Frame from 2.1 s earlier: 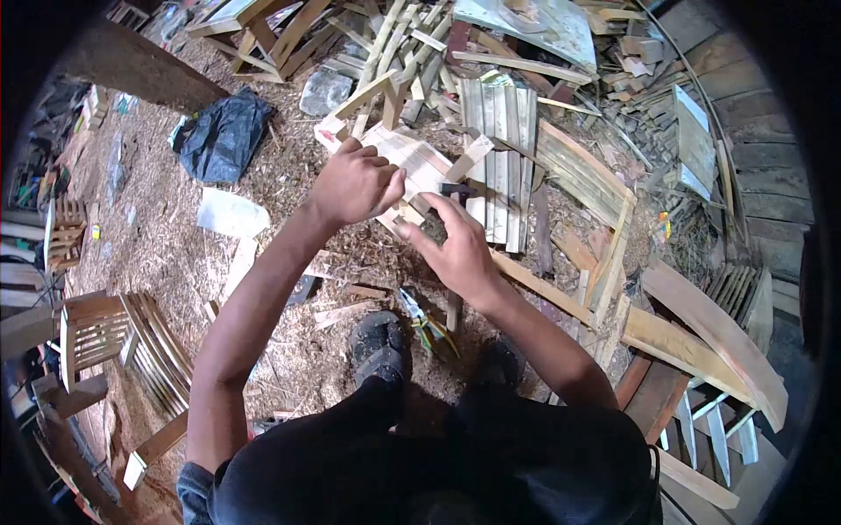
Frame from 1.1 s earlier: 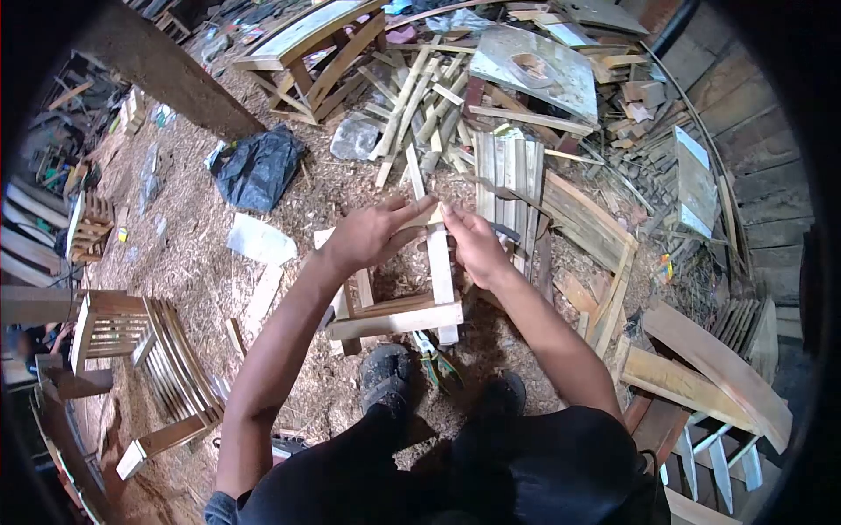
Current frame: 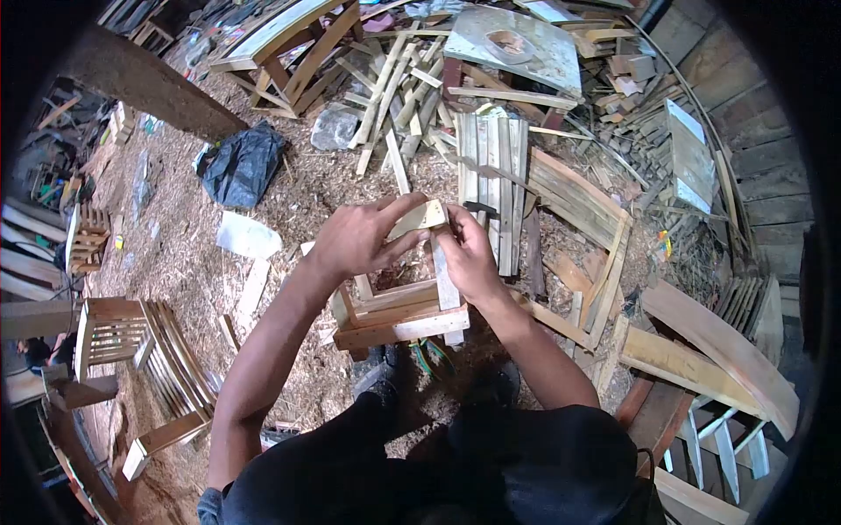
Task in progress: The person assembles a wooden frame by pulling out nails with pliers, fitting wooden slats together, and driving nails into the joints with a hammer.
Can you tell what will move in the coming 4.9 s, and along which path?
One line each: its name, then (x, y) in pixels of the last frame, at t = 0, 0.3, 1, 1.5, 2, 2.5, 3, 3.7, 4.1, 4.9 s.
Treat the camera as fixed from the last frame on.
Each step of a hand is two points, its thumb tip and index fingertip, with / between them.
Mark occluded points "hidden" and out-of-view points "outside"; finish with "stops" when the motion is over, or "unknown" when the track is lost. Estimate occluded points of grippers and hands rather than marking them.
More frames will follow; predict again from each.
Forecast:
small wooden chair frame: (398, 286) (399, 285) (419, 185) (414, 190) (427, 187) (434, 186) (425, 173) (431, 204) (430, 205) (414, 171)
wooden-handled hammer: (481, 214) (481, 214) (481, 214) (495, 231) (505, 245) (513, 255) (495, 277) (494, 293) (506, 295) (490, 282)
left hand: (425, 239)/(423, 194) (424, 242)/(414, 205) (397, 249)/(395, 235) (369, 226)/(396, 238) (397, 191)/(402, 200) (393, 206)/(384, 223) (377, 169)/(361, 197) (354, 206)/(411, 206) (336, 204)/(405, 224) (326, 181)/(379, 201)
right hand: (433, 222)/(428, 214) (440, 218)/(432, 208) (426, 235)/(423, 211) (425, 244)/(422, 217) (454, 297)/(468, 275) (506, 288)/(501, 292) (493, 306)/(500, 307) (495, 322)/(505, 323) (514, 326)/(528, 318) (499, 316)/(512, 308)

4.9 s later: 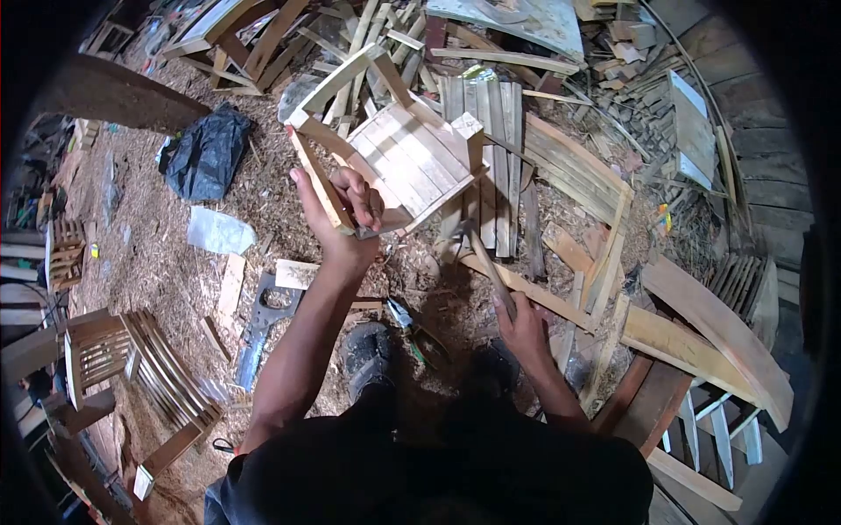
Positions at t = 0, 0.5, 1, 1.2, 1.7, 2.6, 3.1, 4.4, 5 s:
small wooden chair frame: (397, 151) (381, 161) (380, 162) (381, 160) (387, 156) (391, 164) (397, 169) (401, 177) (397, 177)
wooden-handled hammer: (485, 262) (408, 256) (419, 237) (435, 219) (423, 239) (427, 232) (414, 241) (424, 228) (433, 218)
left hand: (291, 172)/(357, 190) (296, 194)/(357, 190) (295, 188)/(341, 216) (296, 187)/(344, 210) (312, 148)/(337, 166) (306, 166)/(352, 161) (300, 173)/(354, 171) (308, 163)/(346, 176) (314, 164)/(350, 178)
right hand: (497, 302)/(510, 292) (456, 320)/(443, 302) (456, 304)/(446, 279) (465, 295)/(454, 277) (456, 309)/(449, 283) (455, 317)/(440, 294) (457, 311)/(443, 284) (450, 299)/(438, 271) (454, 300)/(439, 275)

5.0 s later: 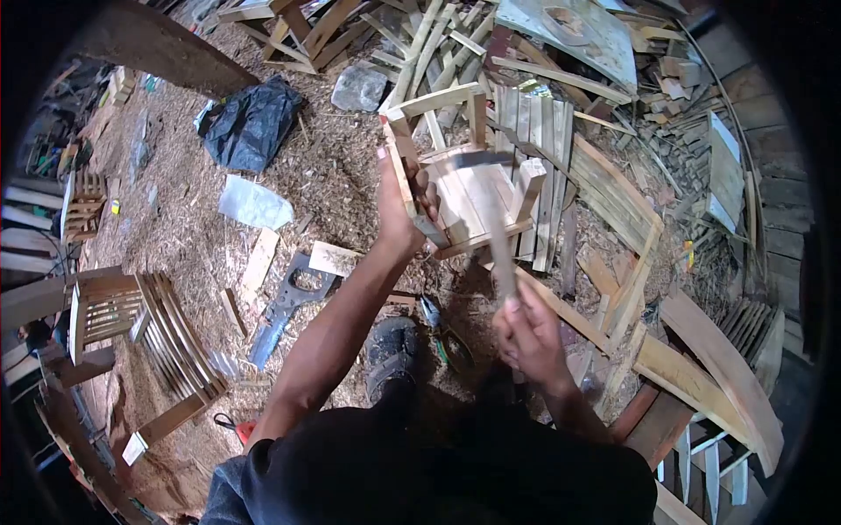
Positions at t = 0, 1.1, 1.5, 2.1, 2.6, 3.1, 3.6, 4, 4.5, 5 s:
small wooden chair frame: (460, 177) (462, 178) (462, 174) (459, 171) (472, 172) (433, 139) (397, 174) (375, 197) (341, 186) (376, 173)
wooden-handled hammer: (494, 223) (485, 232) (463, 246) (486, 236) (472, 241) (535, 208) (575, 213) (584, 202) (505, 246) (503, 250)
left hand: (379, 150)/(413, 170) (374, 152)/(408, 177) (373, 155)/(403, 178) (370, 150)/(406, 173) (391, 146)/(421, 169) (408, 126)/(458, 146) (469, 152)/(468, 134) (459, 170)/(450, 156) (453, 178)/(448, 169) (468, 196)/(463, 196)
right hand: (503, 305)/(488, 279) (499, 311)/(486, 284) (491, 320)/(487, 286) (500, 316)/(494, 281) (514, 306)/(510, 271) (539, 294)/(545, 254) (569, 294)/(575, 262) (559, 277)/(577, 261) (518, 303)/(527, 279) (511, 299)/(516, 281)

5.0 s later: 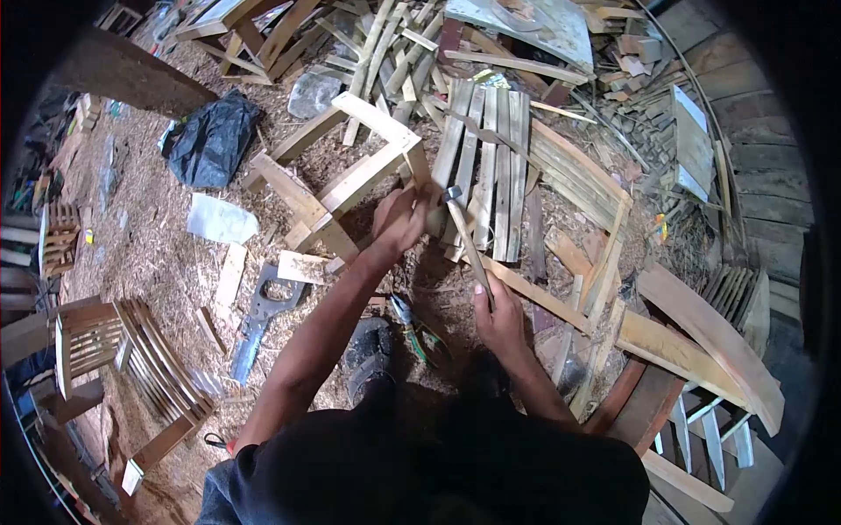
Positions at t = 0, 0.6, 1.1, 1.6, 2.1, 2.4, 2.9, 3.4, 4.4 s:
small wooden chair frame: (335, 177) (335, 173) (338, 167) (335, 155) (378, 154) stops
wooden-handled hammer: (467, 240) (450, 244) (462, 237) (455, 230) (492, 209) (493, 212) (464, 217) (483, 178) (476, 183)
left hand: (426, 191)/(423, 191) (419, 173)/(420, 207) (421, 164)/(419, 202) (413, 142)/(408, 172) (442, 153)/(442, 164) (424, 173)/(411, 145) (451, 218)/(414, 145) (442, 224)/(426, 190) (432, 225)/(424, 203)
right hand: (480, 289)/(483, 271) (473, 289)/(477, 269) (475, 292)/(481, 272) (475, 282)/(479, 255) (518, 271)/(515, 256) (539, 272)/(534, 238) (530, 268)/(507, 227) (457, 215)/(467, 214) (446, 215)/(460, 209)

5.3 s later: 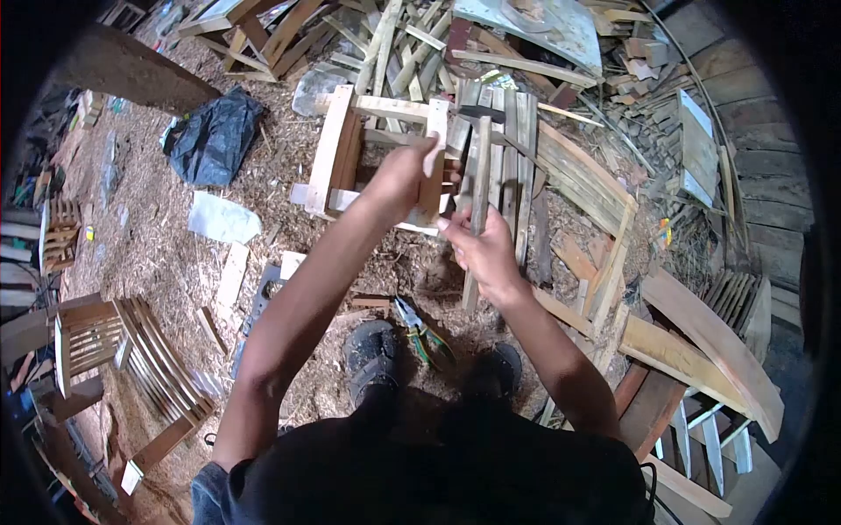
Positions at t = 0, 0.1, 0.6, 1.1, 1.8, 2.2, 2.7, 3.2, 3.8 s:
small wooden chair frame: (378, 155) (374, 153) (410, 122) (409, 150) stops
wooden-handled hammer: (481, 186) (481, 180) (478, 229) (457, 254) (419, 249) (435, 253) (457, 231) (429, 250) (432, 246)
left hand: (436, 130)/(454, 149) (446, 130)/(452, 148) (348, 121)/(346, 158) (358, 157)/(346, 185) (348, 138)/(356, 163) (325, 158)/(354, 180) (332, 151)/(357, 175) (325, 149)/(349, 175) (326, 147)/(349, 173)
right hand: (443, 222)/(463, 218) (444, 225)/(460, 222) (468, 304)/(474, 275) (476, 315)/(468, 288) (435, 308)/(440, 280) (459, 299)/(448, 274) (506, 276)/(487, 254) (480, 300)/(464, 277) (476, 301)/(464, 274)

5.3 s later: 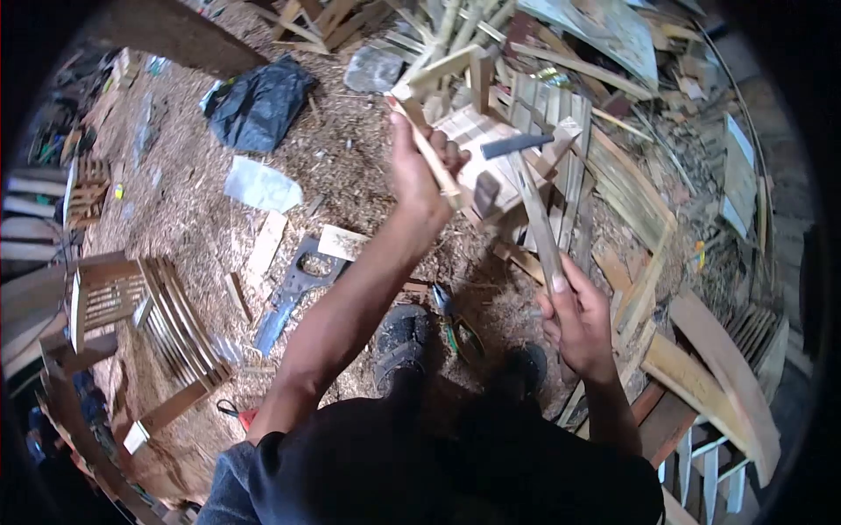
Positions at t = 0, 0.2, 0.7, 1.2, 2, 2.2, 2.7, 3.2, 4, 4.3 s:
small wooden chair frame: (480, 144) (455, 148) (428, 175) (431, 147) (430, 156) (426, 158) (421, 154) (415, 152) stops
wooden-handled hammer: (536, 217) (570, 218) (593, 233) (552, 219) (544, 248) stops
green and yellow pliers: (452, 322) (452, 322) (452, 322) (452, 322) (445, 306) (466, 296) (507, 277) (569, 152) (507, 184) (480, 197)
left hand: (395, 115)/(428, 136) (399, 114)/(433, 106) (453, 129)/(455, 121) (489, 95)/(504, 100) (491, 102)/(499, 107) (483, 108)/(492, 113) (475, 113)/(486, 117) (475, 116)/(490, 122) (520, 197)/(516, 183) (472, 157)/(496, 171)
right hand: (554, 281)/(543, 248) (571, 282)/(566, 244) (551, 256)/(566, 225) (523, 253)/(539, 224) (441, 317)/(454, 292) (457, 302)/(470, 281) (495, 282)/(490, 281) (559, 182)/(574, 153) (504, 233)/(513, 189) (500, 223)/(512, 194)

